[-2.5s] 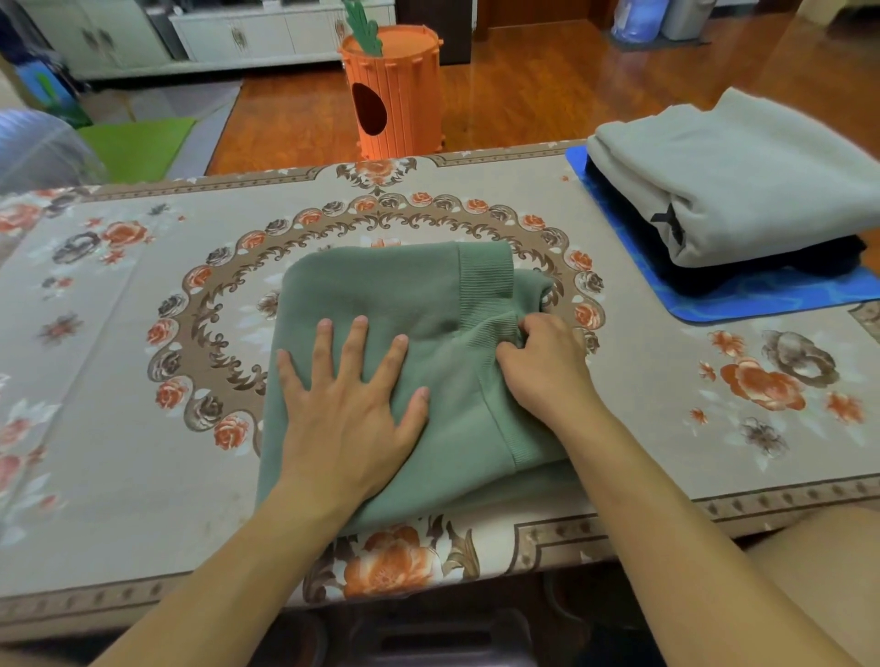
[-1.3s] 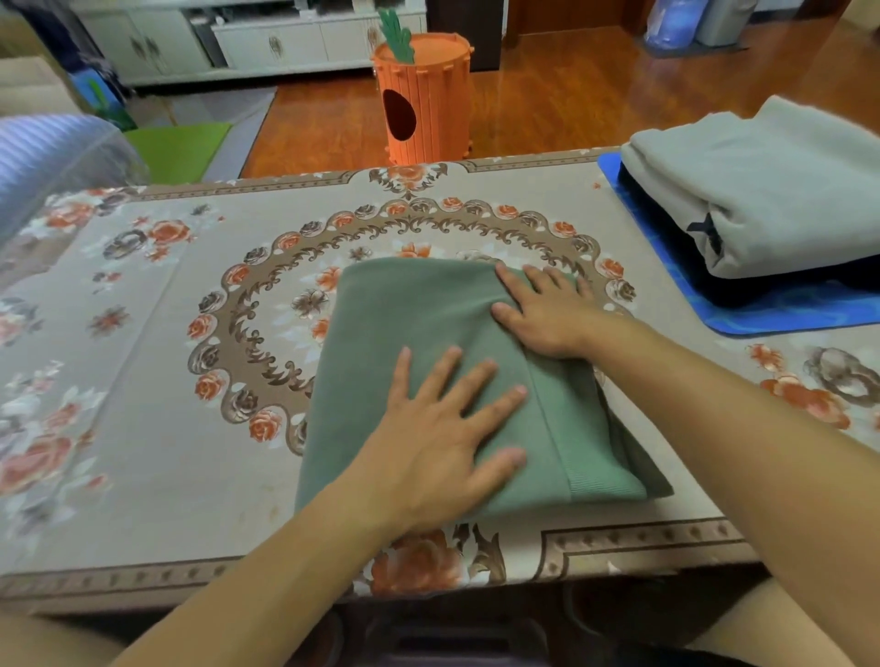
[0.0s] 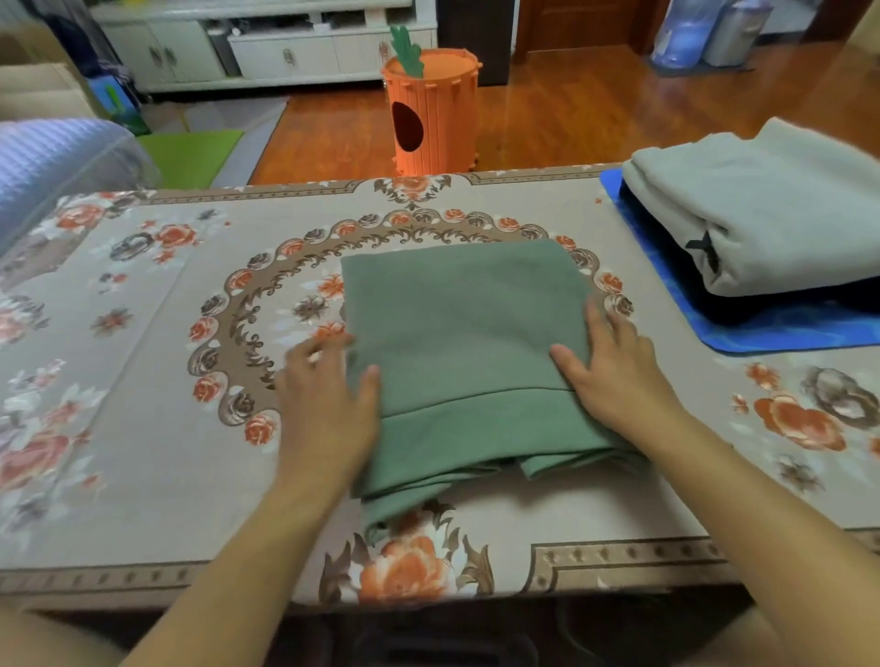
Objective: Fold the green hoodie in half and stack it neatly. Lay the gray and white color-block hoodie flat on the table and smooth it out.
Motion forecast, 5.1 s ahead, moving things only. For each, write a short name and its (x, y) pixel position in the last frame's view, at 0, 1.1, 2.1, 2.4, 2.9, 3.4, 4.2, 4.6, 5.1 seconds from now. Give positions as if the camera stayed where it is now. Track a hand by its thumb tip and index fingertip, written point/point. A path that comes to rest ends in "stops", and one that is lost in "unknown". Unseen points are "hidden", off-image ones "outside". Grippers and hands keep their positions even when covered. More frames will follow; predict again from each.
green hoodie: (481, 360) (784, 11) (866, 119) (630, 39) stops
left hand: (377, 365)/(354, 343) (649, 75)/(671, 71) (761, 178)/(742, 141) (776, 188)/(757, 168) (185, 306)/(202, 294) outside outside outside unknown
right hand: (554, 347)/(591, 302) outside (777, 150)/(798, 128) (791, 148)/(811, 132) (268, 262)/(258, 225) outside outside outside unknown

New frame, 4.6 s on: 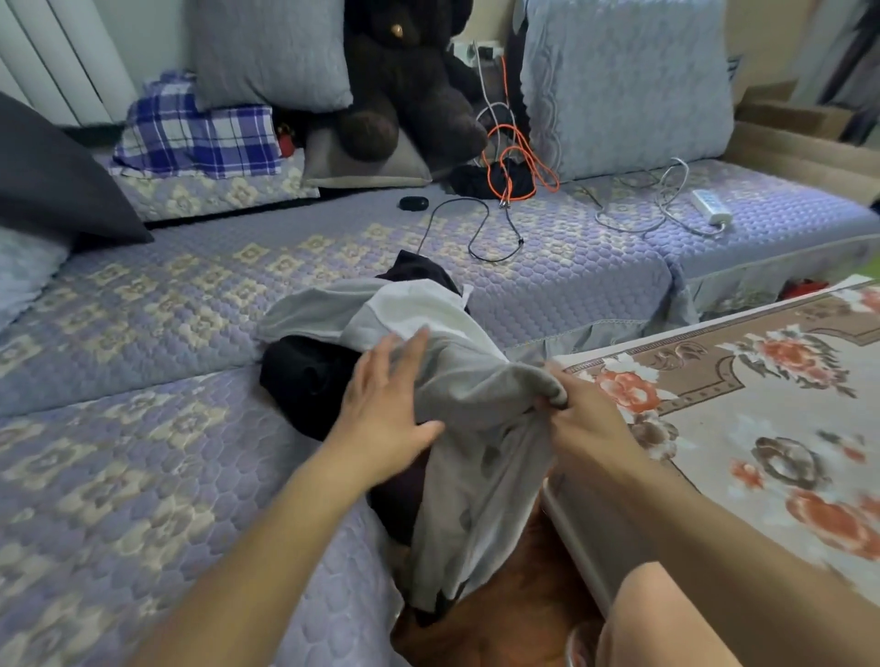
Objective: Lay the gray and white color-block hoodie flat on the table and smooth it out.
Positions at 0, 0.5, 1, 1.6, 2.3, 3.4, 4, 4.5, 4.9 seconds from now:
gray and white color-block hoodie: (461, 413) (591, 232) hidden hidden hidden hidden hidden hidden hidden
left hand: (446, 422)/(427, 327) (406, 178)/(415, 155) unknown
right hand: (550, 404)/(524, 403) (802, 89)/(772, 86) unknown

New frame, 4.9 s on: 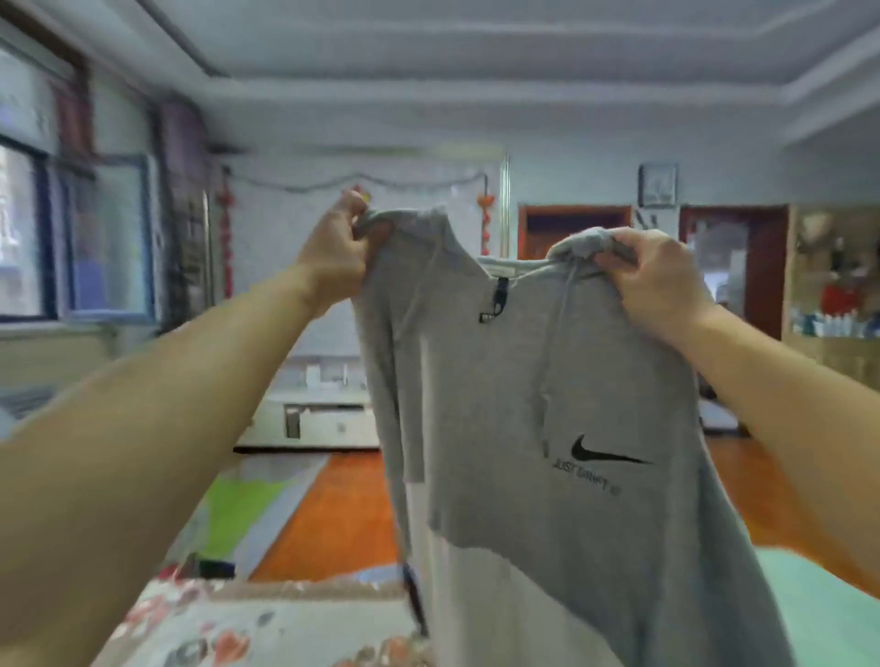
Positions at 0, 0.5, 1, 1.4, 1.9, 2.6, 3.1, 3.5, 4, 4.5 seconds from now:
gray and white color-block hoodie: (529, 481) (432, 552) (473, 496) outside outside outside outside outside outside outside
left hand: (387, 225)/(374, 230) (338, 306)/(318, 317) (311, 241)/(327, 228) (386, 523)/(376, 501) outside outside outside outside outside outside
right hand: (594, 254)/(583, 243) (577, 333)/(606, 345) (545, 239)/(566, 239) (508, 497)/(497, 456) outside outside outside outside outside outside

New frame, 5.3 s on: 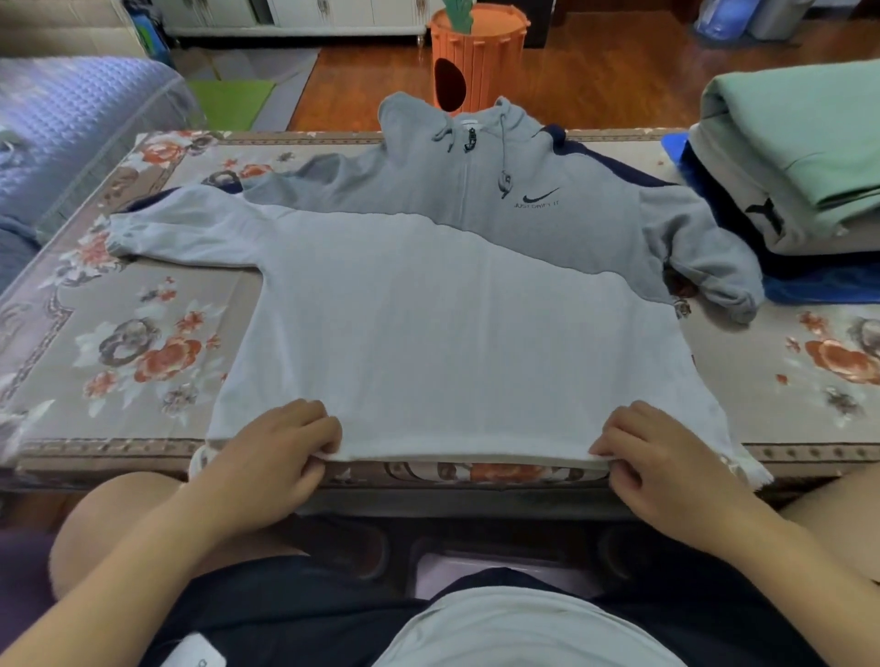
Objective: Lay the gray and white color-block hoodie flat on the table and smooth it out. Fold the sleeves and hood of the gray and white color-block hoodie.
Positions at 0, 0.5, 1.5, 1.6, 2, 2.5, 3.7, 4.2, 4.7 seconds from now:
gray and white color-block hoodie: (461, 275) (453, 277) (407, 257) (400, 254) (357, 263) (379, 270) (371, 253) (374, 245) (391, 263)
left hand: (310, 461)/(323, 458) (349, 353)/(343, 360) (144, 220)/(104, 235) (143, 232)/(118, 232) (37, 236)/outside (340, 195)/(331, 178) (308, 164)/(318, 168) (316, 169)/(316, 156) (311, 157)/(307, 160)
right hand: (619, 457)/(602, 457) (548, 337)/(555, 353) (356, 162)/(345, 149) (349, 164)/(335, 153) (279, 174)/(262, 146) (471, 118)/(479, 105) (380, 199)/(388, 138) (417, 8)/outside (497, 148)/(504, 138)

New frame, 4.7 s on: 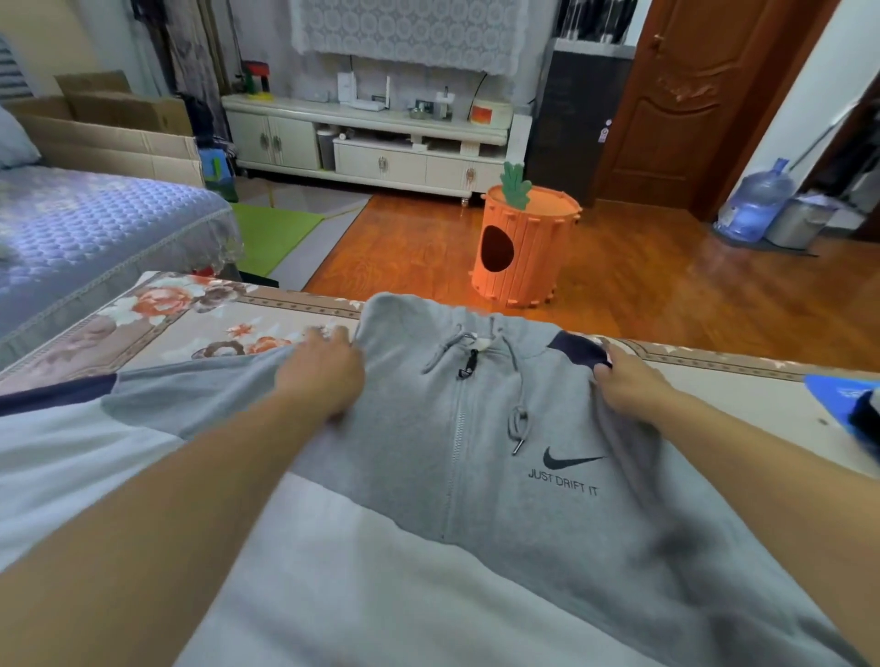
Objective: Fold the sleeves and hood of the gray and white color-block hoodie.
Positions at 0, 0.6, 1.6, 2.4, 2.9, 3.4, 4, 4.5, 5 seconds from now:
gray and white color-block hoodie: (440, 536) (468, 539) (543, 653) (450, 535) (481, 607) outside outside outside outside
left hand: (351, 351)/(342, 347) (488, 428)/(474, 385) outside/(585, 593) outside/(585, 588) outside/(581, 596) outside outside outside outside
right hand: (598, 367)/(601, 350) (591, 345)/(605, 329) outside outside outside outside unknown

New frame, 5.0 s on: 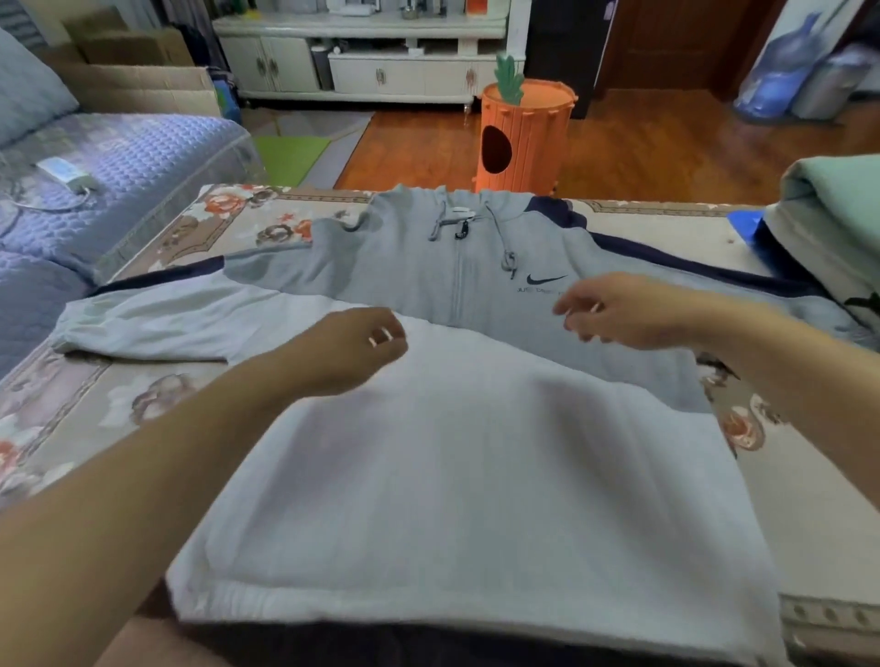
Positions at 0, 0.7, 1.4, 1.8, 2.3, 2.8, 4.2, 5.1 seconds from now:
gray and white color-block hoodie: (461, 358) (423, 343) (447, 344) (453, 337) (450, 291) (456, 299) (455, 334) (450, 316)
left hand: (406, 341)/(405, 341) (274, 243)/(257, 261) (402, 247)/(399, 229) (401, 249)/(399, 230) (424, 216)/(403, 214) (420, 164)/(427, 161) (414, 218)/(405, 222) (338, 285)/(348, 273)
right hand: (568, 320)/(554, 318) (510, 224)/(519, 212) (461, 181)/(478, 195) (480, 188)/(483, 186) (522, 229)/(519, 208) (521, 222)/(524, 213) (517, 226)/(508, 212) (552, 265)/(553, 268)

